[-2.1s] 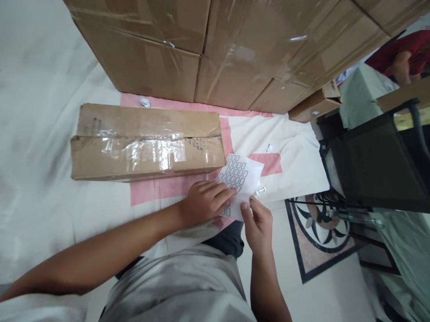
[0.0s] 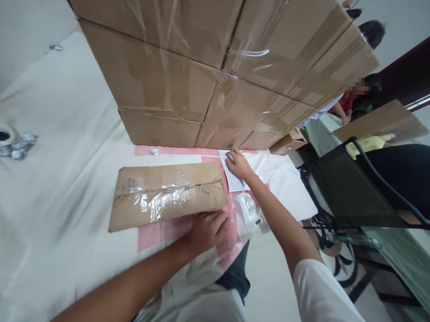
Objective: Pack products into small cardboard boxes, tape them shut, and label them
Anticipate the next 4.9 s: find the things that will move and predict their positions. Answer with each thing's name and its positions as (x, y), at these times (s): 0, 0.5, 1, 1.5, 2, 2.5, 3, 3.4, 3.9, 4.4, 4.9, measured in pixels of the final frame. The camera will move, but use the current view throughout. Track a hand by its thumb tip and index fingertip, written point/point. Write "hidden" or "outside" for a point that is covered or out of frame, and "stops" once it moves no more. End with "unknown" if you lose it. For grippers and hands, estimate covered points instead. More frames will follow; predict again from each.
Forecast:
white label sheet: (233, 174) (226, 168) (225, 164) stops
taped small cardboard box: (169, 194) (169, 194) (169, 194) (169, 194) (169, 194) (187, 188) (182, 192) stops
small white label with tape: hidden hidden hidden hidden (236, 220) (217, 187) hidden hidden hidden hidden hidden
left hand: (227, 219)/(229, 222) (228, 220)/(229, 223) (227, 220)/(229, 224) (225, 215)/(226, 221) (232, 234)/(228, 236) (179, 214)/(185, 172) (167, 213)/(186, 176) stops
right hand: (226, 159)/(225, 155) (226, 161)/(223, 158) (226, 164)/(224, 158) (240, 189)/(235, 184) (239, 211)/(237, 211) (218, 190)/(216, 185) (219, 192)/(216, 190) (218, 193)/(215, 191) stops

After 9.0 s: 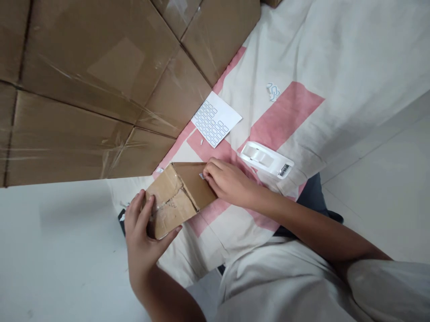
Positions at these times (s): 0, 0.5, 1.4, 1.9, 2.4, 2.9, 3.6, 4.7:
small white label with tape: (202, 175) (202, 176) (202, 176) (202, 177) (209, 168) (203, 174) stops
right hand: (208, 175)/(207, 182) (212, 168)/(207, 174) (215, 179)/(206, 182) (205, 177)/(205, 181) (213, 166)/(212, 172) (208, 172)/(205, 177) (205, 178)/(202, 181) (205, 172)/(203, 168)

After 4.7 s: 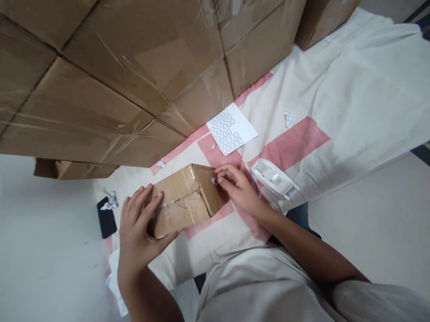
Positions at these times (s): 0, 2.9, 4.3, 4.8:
small cardboard box with flaps: (47, 168) (47, 168) (48, 173) (68, 192)
colorful product packet: hidden hidden (82, 138) (31, 181)
left hand: (178, 222)/(161, 193) (133, 194)/(129, 190) (97, 164)/(68, 179) unknown
right hand: (218, 179)/(216, 175) outside (100, 159)/(98, 146) (56, 211)/(34, 201)

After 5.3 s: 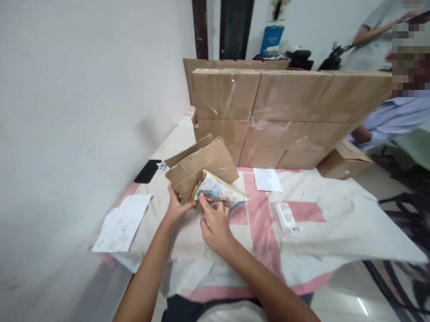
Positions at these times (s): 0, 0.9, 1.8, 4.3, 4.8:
small cardboard box with flaps: (200, 168) (230, 201) (231, 215) (245, 213) (250, 214)
colorful product packet: (220, 191) (303, 204) (238, 189) (246, 217) (250, 215)
left hand: (196, 202)/(176, 180) (215, 224)/(208, 186) (217, 229)/(213, 188) (219, 236)/(220, 193) (216, 235)/(211, 188)
right hand: (202, 220)/(199, 194) (287, 220)/(274, 204) (237, 197)/(232, 188) (262, 224)/(272, 230) (307, 232)/(289, 211)

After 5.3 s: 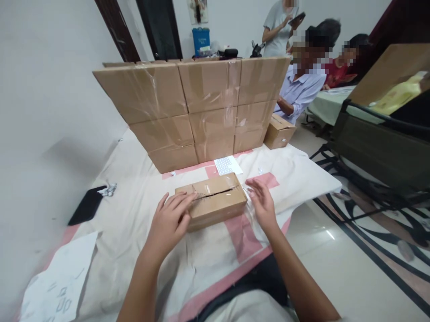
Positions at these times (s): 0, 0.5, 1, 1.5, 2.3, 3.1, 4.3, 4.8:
small cardboard box with flaps: (211, 200) (201, 196) (194, 198) stops
strip of clear tape: hidden hidden hidden hidden (258, 204) (257, 206) (237, 217) (187, 235)
left hand: (188, 210)/(197, 195) (194, 206)/(193, 193) (258, 205)/(255, 186) (257, 205)/(247, 183) (256, 205)/(245, 182) (256, 204)/(247, 184) (237, 217)/(241, 217) (183, 235)/(188, 226)
right hand: (251, 192)/(251, 181) (262, 192)/(256, 197) (260, 186)/(256, 197) (255, 192)/(254, 198) (258, 202)/(267, 215) (256, 204)/(267, 215) (248, 224)/(249, 234) (200, 247)/(198, 254)

